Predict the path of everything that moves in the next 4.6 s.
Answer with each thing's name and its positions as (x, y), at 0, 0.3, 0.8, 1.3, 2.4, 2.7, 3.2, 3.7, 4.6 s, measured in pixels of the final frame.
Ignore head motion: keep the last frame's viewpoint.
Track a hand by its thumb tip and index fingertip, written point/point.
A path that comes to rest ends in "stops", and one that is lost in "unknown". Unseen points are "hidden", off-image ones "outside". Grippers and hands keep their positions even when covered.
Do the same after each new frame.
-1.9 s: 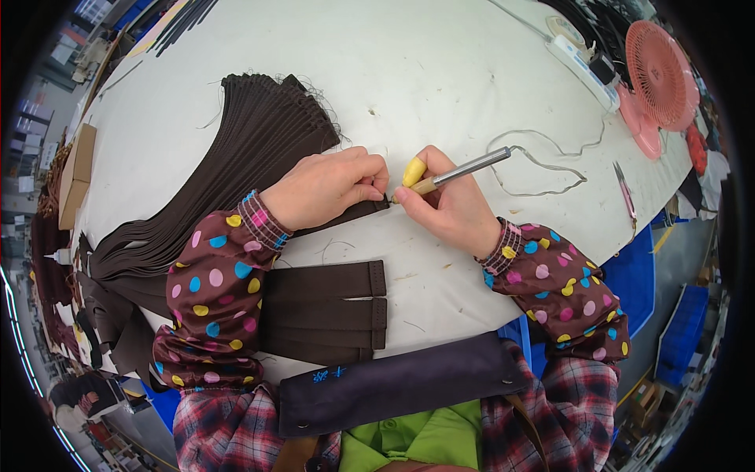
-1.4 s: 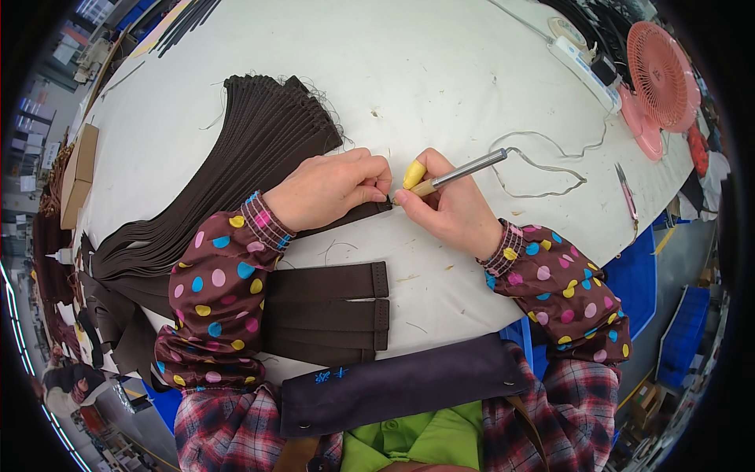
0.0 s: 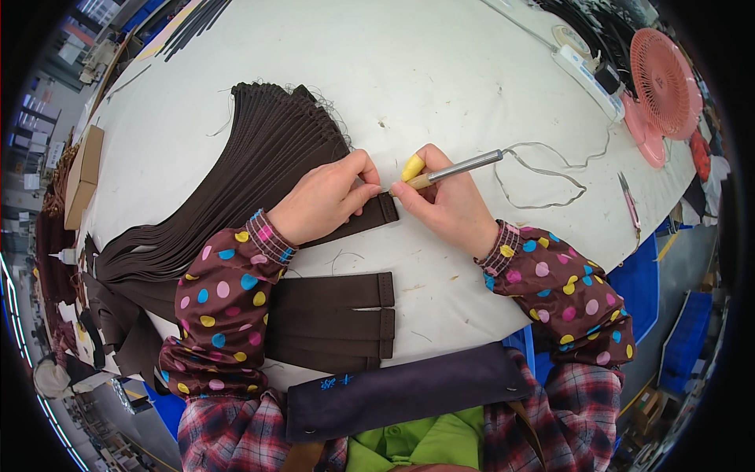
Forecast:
corded heat pen with silver barrel: (449, 172) (447, 173) (446, 173) (444, 173) (449, 168) (449, 170) (446, 170) (449, 160) (453, 152)
dark brown fabric strap: (348, 228) (348, 227) (349, 226) (348, 226) (355, 225) (354, 226) (354, 227) (366, 208) (339, 252)
right hand: (396, 187)/(415, 179) (396, 187)/(415, 179) (396, 189)/(414, 179) (395, 188)/(415, 179) (398, 183)/(417, 176) (398, 186)/(418, 178) (396, 185)/(416, 177) (400, 170)/(421, 161) (405, 163)/(426, 154)

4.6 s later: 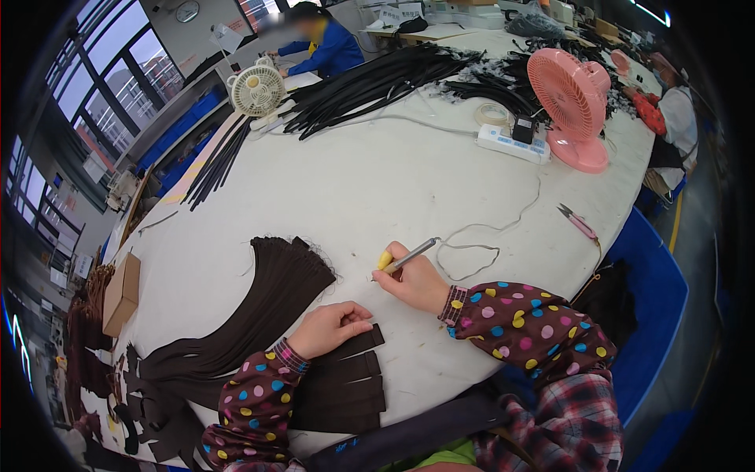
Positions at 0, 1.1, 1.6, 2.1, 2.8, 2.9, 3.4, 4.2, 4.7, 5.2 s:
corded heat pen with silver barrel: (407, 257) (417, 256) (420, 256) (425, 254) (423, 256) (422, 257) (424, 252) (397, 265) (401, 266) (401, 272)
dark brown fabric strap: (344, 349) (330, 394) (327, 381) stops
dark brown fabric strap: hidden hidden (323, 284) (326, 283) (326, 281) (326, 282) (331, 287) (347, 310) (343, 313) (353, 310)
left hand: (370, 327)/(364, 319) (366, 373)/(359, 361) (327, 296)/(321, 282) (323, 298)/(317, 282) (323, 296)/(316, 280) (323, 298)/(315, 281) (328, 294)/(318, 289) (346, 317)/(343, 301) (356, 317)/(348, 310) (351, 309)/(346, 307)
right hand: (374, 275)/(389, 265) (384, 271)/(398, 265) (386, 271)/(400, 265) (390, 268)/(404, 262) (389, 267)/(403, 262) (388, 270)/(402, 264) (390, 266)/(404, 260) (363, 288)/(375, 281) (368, 288)/(378, 283) (369, 296)/(377, 287)

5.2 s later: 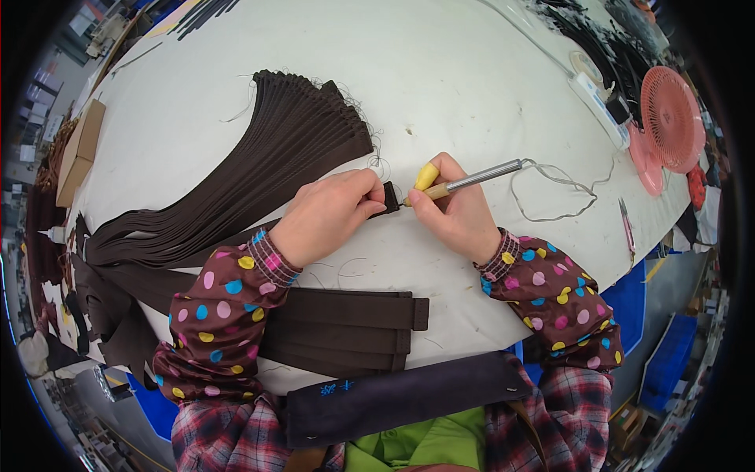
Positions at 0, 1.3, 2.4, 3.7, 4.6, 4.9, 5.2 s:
corded heat pen with silver barrel: (464, 183) hidden (466, 183) (456, 171) (455, 171) (455, 171) (451, 182)
left hand: (377, 205)/(370, 199) (382, 205)/(371, 200) (376, 189)/(367, 184) (379, 182)/(367, 176) (377, 191)/(368, 183) stops

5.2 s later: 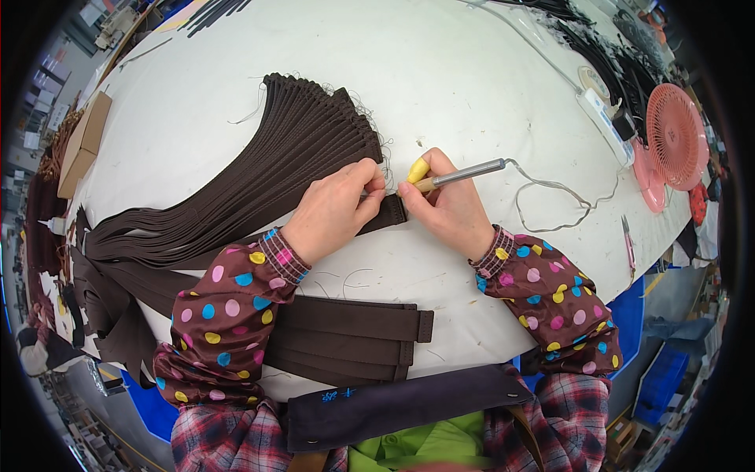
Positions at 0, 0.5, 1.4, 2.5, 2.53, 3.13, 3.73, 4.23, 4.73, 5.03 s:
corded heat pen with silver barrel: (451, 188) (444, 205) (421, 167) (470, 170) (467, 167) (452, 182) (447, 184) (451, 183) stops
dark brown fabric strap: (377, 219) (384, 218) (380, 209) (371, 207) (371, 208) (375, 207) (375, 216) (375, 216) (356, 223) (354, 220)
left hand: (377, 194)/(370, 186) (385, 204)/(374, 177) (375, 225)/(365, 210) (378, 223)/(374, 195) (378, 223)/(374, 197) (377, 215)/(369, 206) (378, 210)/(369, 207) (379, 209)/(369, 205) (383, 213)/(383, 201) (386, 209)/(383, 200)

